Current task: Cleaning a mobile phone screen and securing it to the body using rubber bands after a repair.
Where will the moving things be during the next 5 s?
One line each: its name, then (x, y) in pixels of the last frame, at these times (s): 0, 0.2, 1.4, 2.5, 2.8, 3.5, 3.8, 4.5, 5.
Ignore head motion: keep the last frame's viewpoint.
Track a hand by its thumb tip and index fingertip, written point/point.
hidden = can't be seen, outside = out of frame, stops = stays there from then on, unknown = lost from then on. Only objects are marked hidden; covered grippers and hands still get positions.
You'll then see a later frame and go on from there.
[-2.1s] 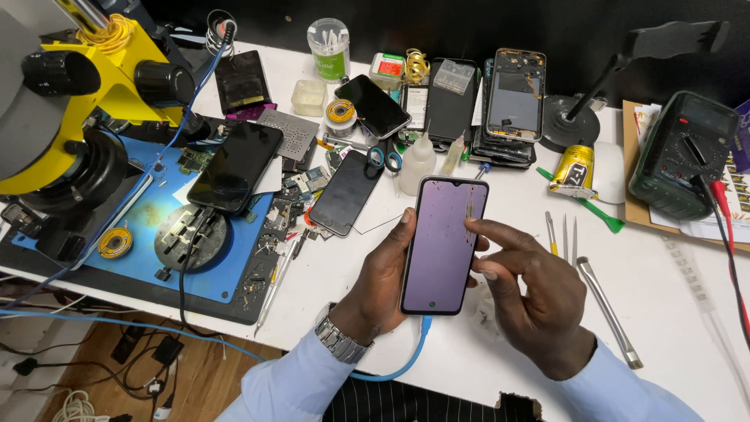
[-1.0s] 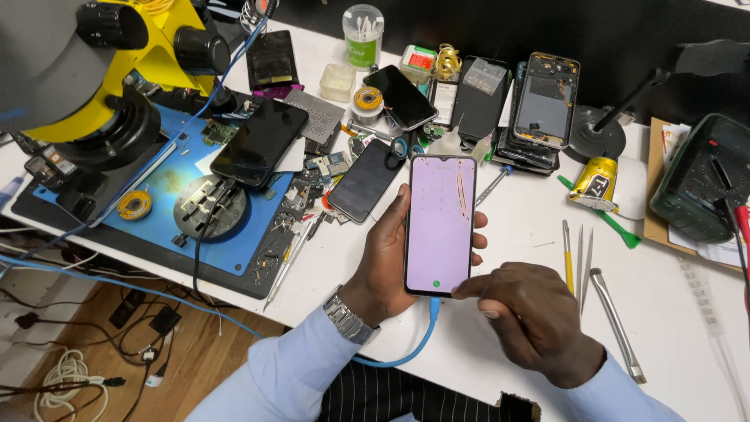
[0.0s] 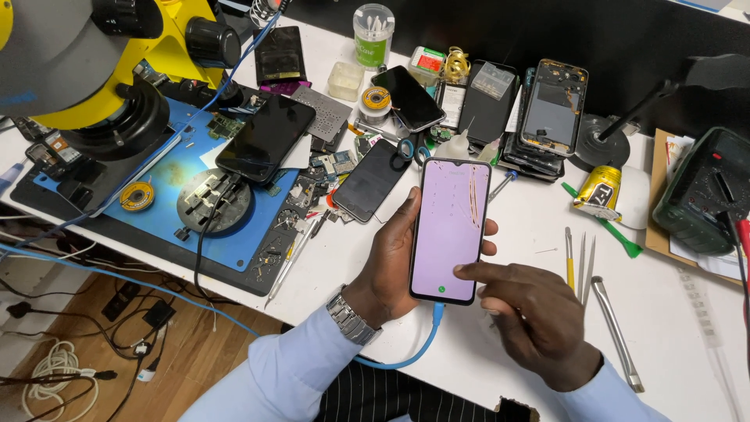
smartphone with purple-lit screen: (449, 231) (450, 232) (451, 277) (456, 290) (459, 287) (446, 277) (450, 302) (462, 264) (409, 265)
yellow rubber band: hidden hidden hidden outside outside (527, 217) (525, 247) (554, 237) (494, 275)
yellow rubber band: hidden hidden hidden outside outside (527, 232) (531, 260) (497, 267) (497, 267)
left hand: (414, 190)/(480, 195) (417, 190)/(483, 204) (461, 239)/(478, 234) (477, 267)/(481, 273) (474, 265)/(493, 254) (464, 248)/(471, 239) (487, 257)/(488, 270) (458, 262)/(451, 265) (431, 224)/(432, 187)
right hand: (493, 302)/(486, 295) (515, 275)/(516, 277) (402, 214)/(402, 204) outside outside (542, 207)/(544, 199) (543, 241)/(535, 233) (573, 225)/(550, 198) (539, 342)/(549, 374)

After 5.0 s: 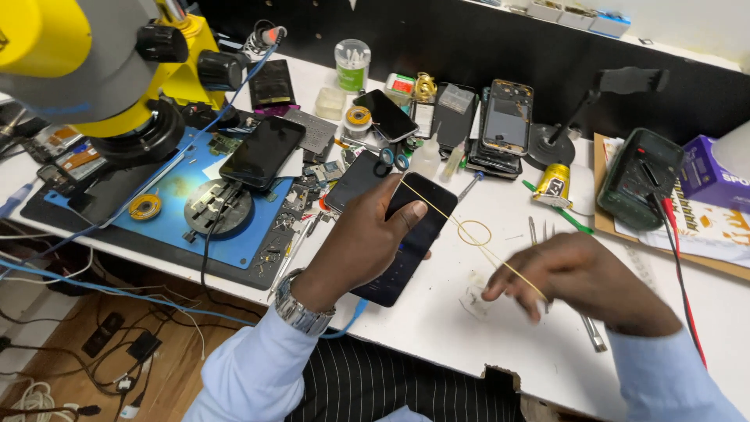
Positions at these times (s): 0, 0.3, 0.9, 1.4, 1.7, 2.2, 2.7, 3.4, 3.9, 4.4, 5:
smartphone with purple-lit screen: (405, 240) (417, 229) (465, 237) (453, 290) (439, 313) (413, 249) (409, 249) (433, 273) (425, 242) (462, 233) (423, 197)
yellow rubber band: (475, 238) (490, 248) (469, 237) (488, 254) (481, 282) (429, 198) (426, 193) (456, 213) (450, 191) (504, 219) (452, 153)
yellow rubber band: (475, 232) (475, 232) (475, 232) (475, 232) (475, 232) (475, 232) (475, 233) (491, 234) (520, 215) (506, 253) (439, 217)
left hand: (421, 201)/(419, 177) (422, 185)/(427, 168) (457, 253)/(451, 235) (489, 269)/(504, 263) (476, 276)/(480, 273) (439, 209)/(447, 204) (427, 208)/(432, 200) (462, 229)/(465, 225) (432, 221)/(438, 200) (446, 259)/(448, 257) (423, 207)/(419, 187)
right hand: (514, 284)/(524, 311) (601, 241)/(527, 186) (475, 245)/(484, 235) (506, 236)/(496, 232) (460, 238)/(465, 233) (484, 216)/(493, 192) (490, 226)/(498, 212) (497, 218)/(487, 205) (542, 212)/(527, 180) (460, 267)/(487, 209) (460, 303)/(467, 306)

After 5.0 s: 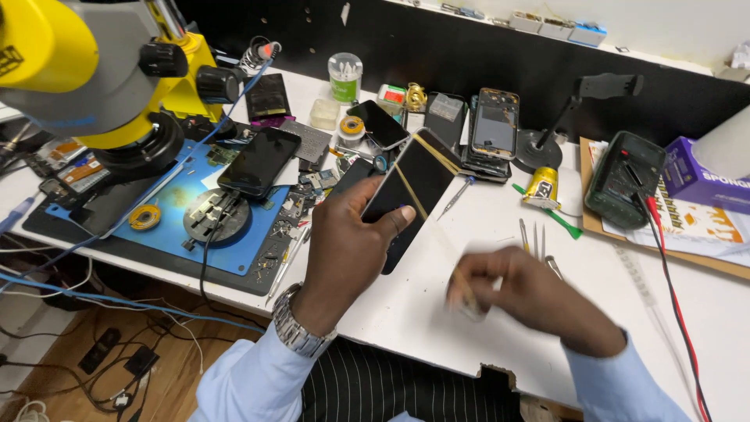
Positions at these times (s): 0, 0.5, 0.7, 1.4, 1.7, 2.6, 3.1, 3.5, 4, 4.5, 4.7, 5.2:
smartphone with purple-lit screen: (410, 197) (454, 225) (475, 242) (441, 241) (451, 333) (426, 212) (433, 216) (433, 216) (409, 210) (350, 183) (370, 207) (365, 207)
yellow rubber band: (436, 154) (499, 216) (507, 232) (492, 215) (510, 337) (443, 156) (453, 159) (457, 160) (417, 159) (342, 131) (347, 130) (360, 129)
yellow rubber band: (425, 215) (501, 252) (490, 258) (426, 251) (446, 331) (425, 208) (430, 213) (432, 215) (396, 203) (324, 173) (344, 188) (337, 189)
left hand: (410, 206)/(406, 187) (433, 237)/(435, 231) (432, 243)/(444, 246) (420, 263)/(428, 229) (443, 344)/(433, 322) (400, 194)/(403, 199) (400, 193)/(413, 199) (398, 194)/(420, 185) (399, 213)/(402, 178) (356, 211)/(357, 160) (370, 222)/(379, 186) (360, 219)/(374, 183)
right hand: (450, 298)/(457, 301) (560, 202)/(468, 204) (466, 252)/(483, 223) (481, 243)/(473, 238) (451, 269)/(486, 266) (465, 233)/(477, 219) (469, 228)/(487, 209) (463, 235)/(477, 225) (450, 206)/(451, 203) (174, 23)/(184, 28) (170, 44)/(191, 55) outside/(162, 7)

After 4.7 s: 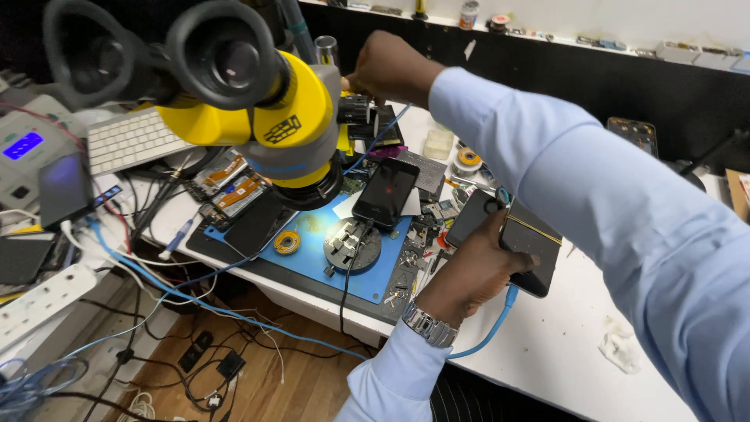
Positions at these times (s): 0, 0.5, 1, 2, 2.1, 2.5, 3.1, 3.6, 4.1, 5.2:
smartphone with purple-lit screen: (531, 244) (528, 244) (520, 211) (599, 249) (596, 252) (589, 256) (598, 254) (590, 249) (626, 263) (606, 255)
blue charging cable: (485, 341) (485, 341) (485, 341) (553, 369) (561, 375) (577, 380) (662, 397) stops
yellow rubber band: (512, 167) (524, 166) (537, 164) (608, 189) (604, 192) (598, 196) (603, 192) (595, 189) (641, 203) (613, 191)
yellow rubber band: (534, 229) (530, 231) (521, 205) (599, 249) (596, 252) (589, 256) (598, 258) (591, 251) (625, 270) (606, 261)
yellow rubber band: hidden (343, 64) (370, 50) (600, 381) (602, 385) (594, 387) (612, 366) hidden hidden hidden
left hand: (536, 259)/(537, 222) (528, 257)/(532, 219) (514, 225)/(508, 204) (560, 222)/(633, 237) (561, 223)/(630, 228) (555, 224)/(625, 244) (565, 258)/(617, 218) (565, 249)/(615, 219) (595, 253)/(650, 232) (567, 226)/(640, 226)
right hand: (340, 86)/(356, 95) (340, 32)/(339, 55) (394, 40)/(389, 45) (571, 335)/(584, 362) (572, 339)/(587, 370) (564, 343)/(558, 365) (580, 337)/(598, 312) (602, 328)/(594, 307) (654, 323)/(652, 305) (641, 354)/(625, 341)

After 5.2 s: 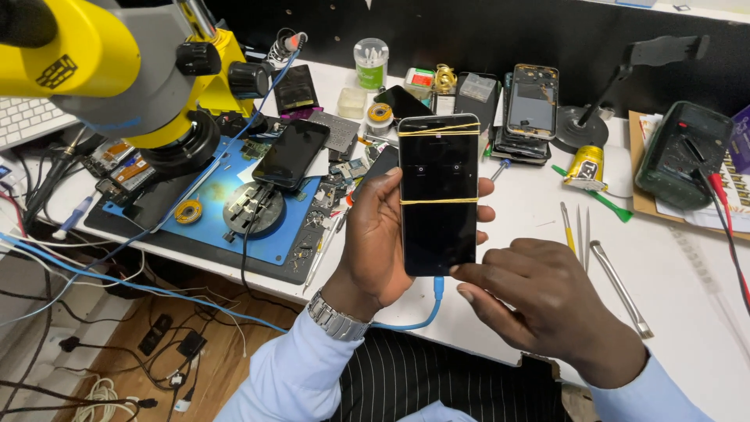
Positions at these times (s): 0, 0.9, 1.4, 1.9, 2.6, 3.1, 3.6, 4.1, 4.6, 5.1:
smartphone with purple-lit screen: (439, 196) (452, 217) (451, 214) (457, 210) (435, 194) (453, 206) (457, 209) (435, 192) (412, 182) (443, 194)
blue charging cable: (425, 322) (425, 322) (425, 322) (425, 322) (425, 322) (425, 322) (425, 322) (425, 322) (418, 315) (462, 326)
yellow rubber band: (439, 130) (460, 147) (458, 145) (466, 148) (433, 129) (462, 143) (465, 148) (438, 128) (396, 119) (437, 128)
yellow rubber band: (439, 202) (452, 221) (450, 220) (456, 219) (435, 200) (452, 215) (455, 219) (435, 207) (417, 193) (445, 205)
left hand: (397, 168)/(473, 165) (416, 179)/(486, 196) (411, 177)/(481, 183) (417, 180)/(489, 182) (396, 165)/(467, 164) (413, 172)/(488, 172) (416, 176)/(491, 177) (386, 167)/(470, 160) (361, 159)/(441, 143) (398, 165)/(470, 152)
right hand: (464, 287)/(457, 278) (504, 257)/(497, 235) (502, 249)/(492, 235) (499, 250)/(500, 234) (464, 285)/(454, 269) (479, 279)/(471, 266) (481, 278)/(476, 269) (444, 296)/(457, 298) (427, 280)/(443, 315) (483, 269)/(500, 300)

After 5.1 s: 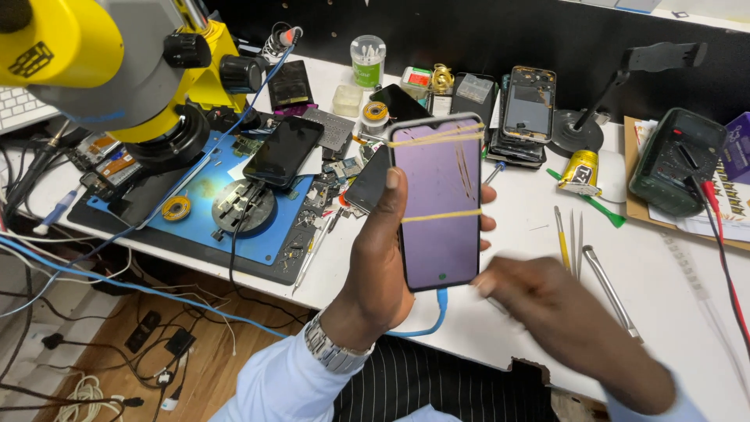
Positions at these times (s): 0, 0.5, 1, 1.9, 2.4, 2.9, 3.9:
smartphone with purple-lit screen: (439, 204) (515, 258) (517, 259) (402, 202) (459, 241) (451, 250) (427, 225)
blue charging cable: (430, 331) (430, 331) (430, 331) (427, 346) (411, 371) stops
yellow rubber band: (435, 136) (528, 200) (531, 211) (375, 132) (479, 187) (438, 290) (420, 278)
yellow rubber band: (441, 216) (514, 276) (516, 279) (404, 207) (453, 243) (457, 260) (435, 240)
yellow rubber band: hidden hidden hidden (465, 366) outside (519, 230) (510, 258)
left hand: (393, 174)/(468, 161) (475, 225)/(547, 232) (463, 215)/(538, 219) (343, 173)/(415, 147) (443, 279)/(466, 234) (477, 231)/(467, 217) (441, 201)/(429, 187)
right hand: (478, 279)/(495, 311) (612, 232)/(591, 206) (619, 238)/(594, 210) (439, 304)/(449, 338) (509, 402)/(488, 374) (548, 253)/(533, 194) (578, 207)/(516, 181)

